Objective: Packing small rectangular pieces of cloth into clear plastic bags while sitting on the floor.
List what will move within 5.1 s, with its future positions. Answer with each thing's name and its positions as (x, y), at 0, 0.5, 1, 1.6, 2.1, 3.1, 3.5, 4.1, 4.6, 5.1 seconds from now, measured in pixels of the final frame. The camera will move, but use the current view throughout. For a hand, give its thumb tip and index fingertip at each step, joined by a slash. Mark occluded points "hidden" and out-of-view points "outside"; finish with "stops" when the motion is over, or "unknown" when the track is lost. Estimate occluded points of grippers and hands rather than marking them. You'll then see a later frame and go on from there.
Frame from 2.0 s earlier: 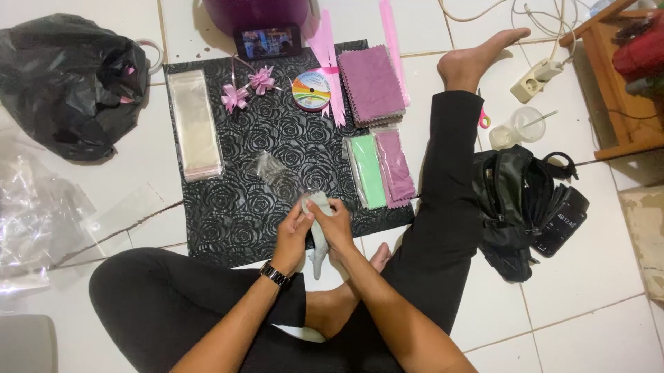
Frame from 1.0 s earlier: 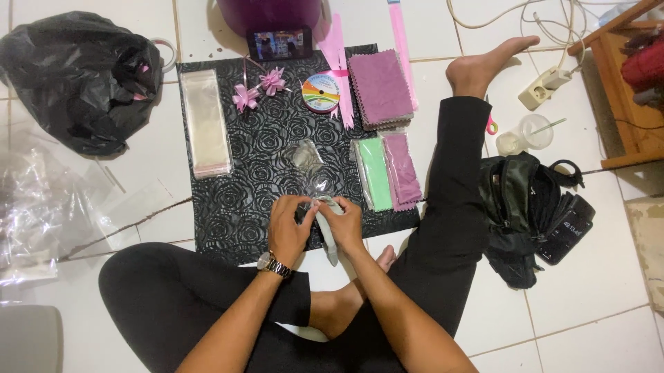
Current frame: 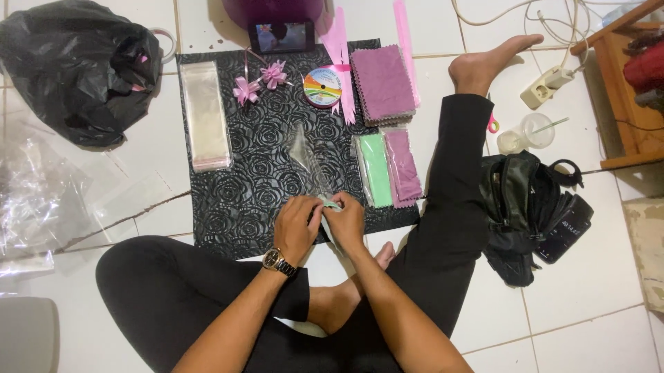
grey cloth with zigzag edges: (328, 224) (327, 226) (325, 225) (325, 222) (327, 220) (322, 220) (323, 219) (309, 206) (301, 196) (289, 185)
clear plastic bag: (308, 164) (300, 156) (306, 170) (304, 169) (306, 172) (282, 181) (283, 176) (282, 179) (287, 185) (287, 183)
left hand: (321, 206)/(321, 204) (304, 194)/(309, 190) (309, 201)/(312, 194) (310, 200)/(310, 190) (316, 205)/(314, 193) (297, 189)/(306, 182) (307, 203)/(315, 199) (303, 194)/(311, 190) (303, 195)/(313, 191) (299, 198)/(306, 194)
right hand: (323, 208)/(330, 207) (320, 205)/(324, 208) (317, 204)/(324, 193) (320, 196)/(324, 192) (324, 196)/(324, 200) (312, 204)/(323, 203) (315, 205)/(324, 204) (319, 210)/(325, 205) (320, 210)/(328, 202) (344, 205)/(341, 179)

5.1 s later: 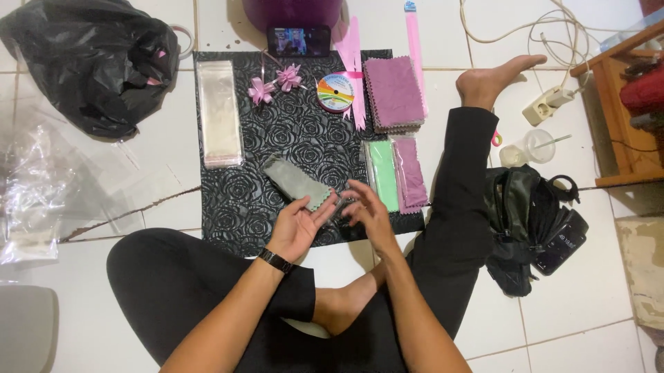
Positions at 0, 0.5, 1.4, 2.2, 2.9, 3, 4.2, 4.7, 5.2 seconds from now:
grey cloth with zigzag edges: (299, 183) (329, 200) (341, 206) (341, 194) (405, 177) (415, 168) stops
clear plastic bag: (297, 181) (329, 197) (342, 196) (343, 188) (406, 173) (415, 165) stops
purple and grey two-sided cloth: (394, 91) (394, 91) (394, 91) (394, 91) (394, 91) (394, 91) (399, 74) (396, 70) (353, 125)
left hand: (308, 196)/(314, 193) (294, 203)/(309, 203) (336, 185)/(339, 177) (324, 187)/(309, 175) (335, 199)/(335, 196) (330, 206)/(330, 205) (338, 203)/(338, 198) (338, 201)/(337, 196) (339, 179)/(323, 139)
right hand: (353, 206)/(350, 180) (348, 186)/(346, 186) (361, 189)/(360, 177) (342, 210)/(350, 189) (423, 138)/(424, 131) (424, 131)/(426, 125) (385, 117)/(393, 109) (401, 98)/(401, 98) (381, 133)/(371, 138)

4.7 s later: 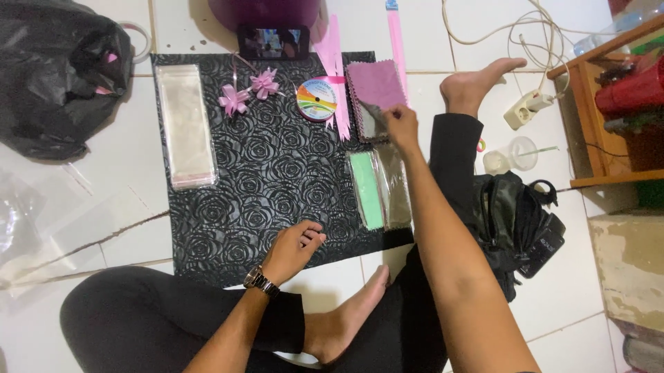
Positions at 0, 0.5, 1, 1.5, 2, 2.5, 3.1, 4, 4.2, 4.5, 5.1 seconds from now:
purple and grey two-sided cloth: (377, 89) (332, 164) (294, 231) (274, 205) (275, 199) (286, 203) (276, 203) (267, 171) stops
clear plastic bag: (104, 220) (104, 220) (104, 220) (104, 220) (104, 220) (104, 220) hidden hidden hidden hidden (291, 245)
left hand: (320, 238)/(319, 231) (321, 226)/(301, 185) (286, 255)/(281, 239) (247, 228)/(248, 223) (240, 201)/(231, 207) (284, 214)/(279, 214) (250, 219)/(247, 221) unknown
right hand: (382, 115)/(382, 115) (365, 171)/(354, 176) (321, 242)/(319, 230) (315, 219)/(310, 215) (313, 200)/(314, 200) (296, 198)/(291, 196) (293, 206)/(292, 203) (329, 247)/(327, 245) (333, 248)/(330, 246) (335, 252)/(330, 239) (305, 244)/(296, 237)

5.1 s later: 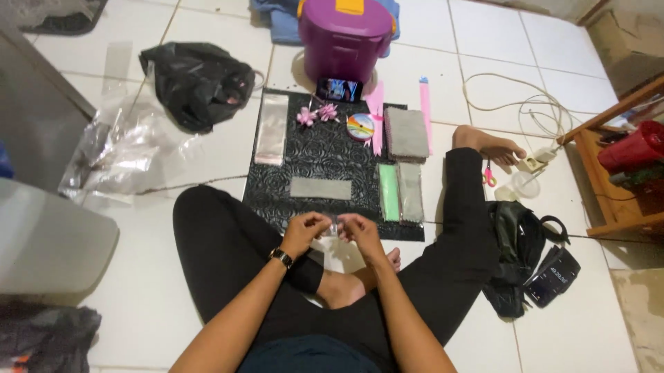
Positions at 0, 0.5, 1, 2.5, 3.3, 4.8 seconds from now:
clear plastic bag: (334, 227) (319, 214) (320, 213) (316, 207) (315, 206) (269, 160)
left hand: (330, 223)/(327, 223) (316, 205)/(315, 207) (314, 209)/(311, 206) (321, 221)/(324, 215) (329, 226)/(328, 223) (272, 167)/(268, 166)
right hand: (346, 221)/(340, 217) (328, 224)/(324, 222) (332, 230)/(332, 228) (324, 222)/(326, 201) (335, 217)/(337, 204) (299, 188)/(302, 181)

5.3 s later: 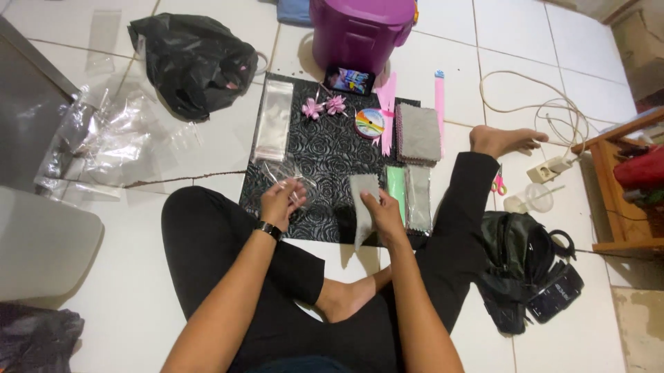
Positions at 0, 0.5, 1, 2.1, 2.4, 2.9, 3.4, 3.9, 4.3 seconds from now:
purple and grey two-sided cloth: (364, 206) (335, 229) (333, 232) (337, 228) (338, 230) (339, 233) (339, 238) stops
clear plastic bag: (285, 180) (301, 189) (310, 176) (317, 189) (321, 192) (325, 188) (325, 192) (333, 195) (332, 199)
left hand: (293, 183)/(293, 182) (310, 193)/(308, 193) (315, 195)/(320, 188) (333, 207)/(332, 189) (335, 214)/(337, 192) (333, 204)/(340, 193) (340, 215)/(342, 202) (326, 205)/(335, 201) (325, 203)/(332, 202)
right hand: (366, 196)/(366, 192) (332, 220)/(335, 226) (330, 220)/(332, 222) (337, 215)/(339, 215) (339, 216)/(341, 217) (337, 216)/(345, 216) (338, 212)/(342, 215) stops

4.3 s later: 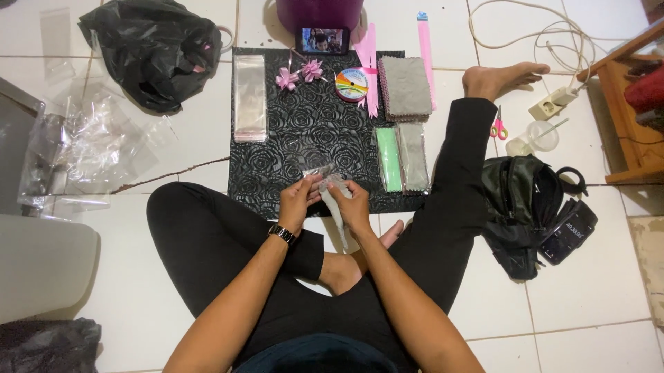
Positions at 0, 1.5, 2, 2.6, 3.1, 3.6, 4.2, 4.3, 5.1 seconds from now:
purple and grey two-sided cloth: (334, 209) (333, 205) (336, 206) (334, 201) (332, 203) (330, 202) (328, 201) (329, 200) (325, 187)
clear plastic bag: (315, 172) (299, 170) (308, 173) (313, 169) (313, 169) (313, 173) stops
left hand: (308, 177)/(317, 175) (322, 185)/(319, 181) (329, 195)/(325, 183) (324, 195)/(320, 182) (313, 181)/(319, 179) (312, 186)/(315, 180) (313, 188)/(317, 182) (316, 189)/(322, 185) (322, 201)/(326, 197)
right hand: (328, 185)/(332, 186) (328, 187)/(330, 189) (333, 183)/(342, 176) (329, 187)/(336, 185) (325, 188)/(335, 195) (321, 195)/(332, 191) (323, 196)/(334, 197) (325, 195)/(334, 196) (329, 192)/(336, 201)

